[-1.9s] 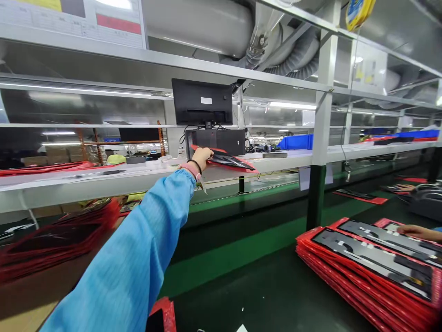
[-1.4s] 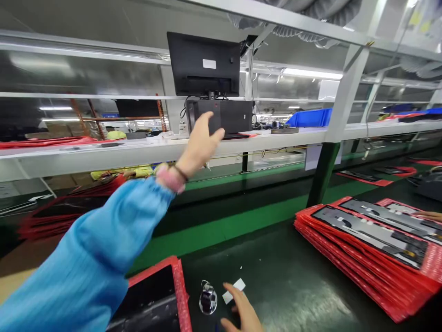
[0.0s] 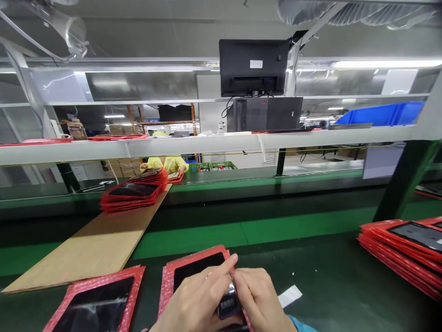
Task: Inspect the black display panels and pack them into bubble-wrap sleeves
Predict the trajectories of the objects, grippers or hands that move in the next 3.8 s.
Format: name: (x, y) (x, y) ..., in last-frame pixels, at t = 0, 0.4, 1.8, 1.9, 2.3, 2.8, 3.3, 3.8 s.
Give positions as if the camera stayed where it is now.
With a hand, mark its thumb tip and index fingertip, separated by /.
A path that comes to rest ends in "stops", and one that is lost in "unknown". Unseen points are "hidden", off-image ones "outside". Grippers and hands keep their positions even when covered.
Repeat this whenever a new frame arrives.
chrome tally counter: (227, 300) (221, 308) hidden hidden (253, 263) (261, 284) stops
black display panel: (193, 275) (193, 275) (193, 275) (193, 275) (193, 275) (193, 275) (193, 275) outside
left hand: (238, 316)/(236, 276) outside/(226, 267) unknown
right hand: (235, 277)/(236, 305) (242, 324)/(231, 305) (264, 329)/(250, 323) (275, 317)/(260, 314) (288, 331)/(273, 331) outside (273, 331)/(263, 323) (254, 312)/(247, 304)

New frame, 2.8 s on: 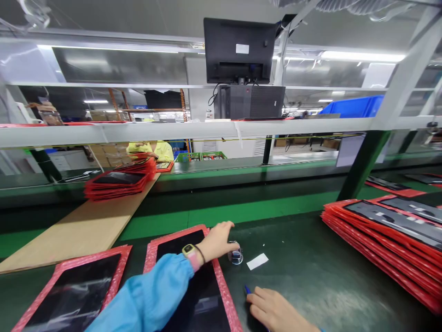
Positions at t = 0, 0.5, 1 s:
black display panel: (197, 293) (197, 293) (201, 280)
left hand: (236, 241)/(234, 231) (148, 287)/(150, 282) (171, 264)/(168, 269)
right hand: (250, 312)/(252, 318) (238, 283)/(232, 279) (220, 268)/(216, 264)

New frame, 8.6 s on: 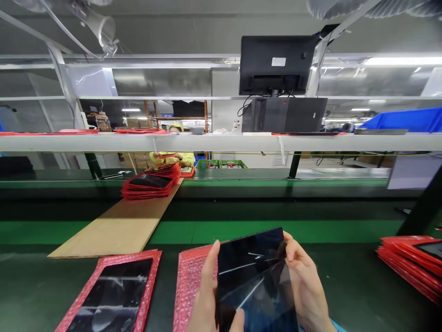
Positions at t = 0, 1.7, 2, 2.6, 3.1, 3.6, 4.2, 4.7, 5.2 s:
chrome tally counter: hidden hidden hidden hidden hidden (278, 286) (271, 283) (269, 284) (266, 285)
black display panel: (256, 288) (276, 317) (266, 298) (259, 286) (263, 289) (219, 290) (216, 316) (222, 322) (200, 315)
red bubble-wrap sleeve: (193, 286) (193, 286) (193, 286) (193, 286) (193, 286) (193, 286) (193, 286) outside outside
right hand: (286, 255)/(292, 264) (289, 311)/(285, 303) (286, 290)/(283, 294) unknown

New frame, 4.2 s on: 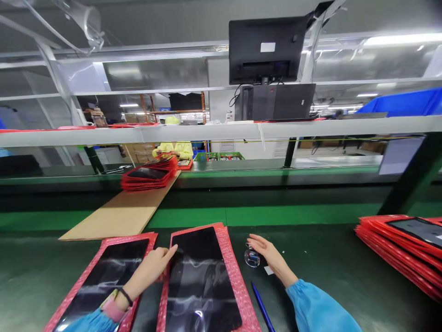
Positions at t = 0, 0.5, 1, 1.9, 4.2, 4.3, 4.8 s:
chrome tally counter: (252, 256) (250, 257) (247, 258) (249, 243) stops
black display panel: (199, 279) (200, 282) (182, 279) (99, 285) (128, 243) stops
red bubble-wrap sleeve: (233, 279) (168, 297) (182, 283) (96, 296) (145, 253) stops
black display panel: hidden hidden (232, 279) (204, 282) (202, 254) (202, 255) (200, 264)
left hand: (179, 247)/(174, 259) (175, 254)/(177, 260) (162, 245)/(165, 245) (104, 251)/(103, 253) (192, 219)/(203, 207) (193, 217)/(204, 206) (222, 221)/(228, 226)
right hand: (249, 239)/(247, 236) (231, 270)/(225, 267) (245, 261)/(241, 243) (227, 281)/(236, 289) (237, 290)/(222, 233) (234, 293)/(219, 233) (224, 250)/(214, 229)

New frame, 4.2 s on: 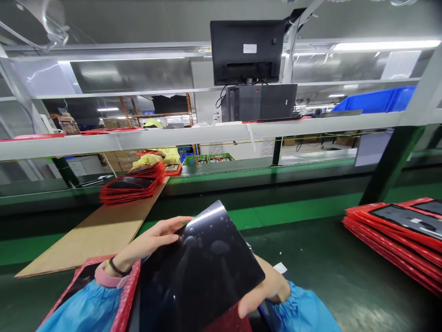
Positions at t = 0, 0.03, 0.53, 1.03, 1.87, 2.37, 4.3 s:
black display panel: (197, 275) (197, 275) (195, 285) (226, 242) (232, 237) (196, 232) (192, 255)
left hand: (183, 235)/(194, 220) (184, 233)/(195, 218) (216, 232)/(223, 237) outside/(247, 312) (182, 229)/(181, 232) (151, 239)/(153, 235) (153, 244)/(157, 251)
right hand: (240, 321)/(217, 251) (237, 325)/(215, 251) (221, 270)/(208, 244) (275, 244)/(244, 220) (282, 244)/(257, 209) (236, 239)/(230, 219) (234, 266)/(243, 285)

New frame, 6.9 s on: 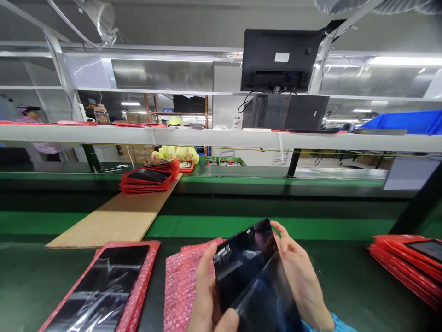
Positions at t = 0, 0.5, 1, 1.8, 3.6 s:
black display panel: (257, 286) (250, 295) (253, 299) (252, 290) (260, 273)
right hand: (283, 247)/(286, 256) (290, 246)/(298, 253) (285, 243)/(290, 246) (277, 242)/(285, 218) (300, 276)/(298, 270)

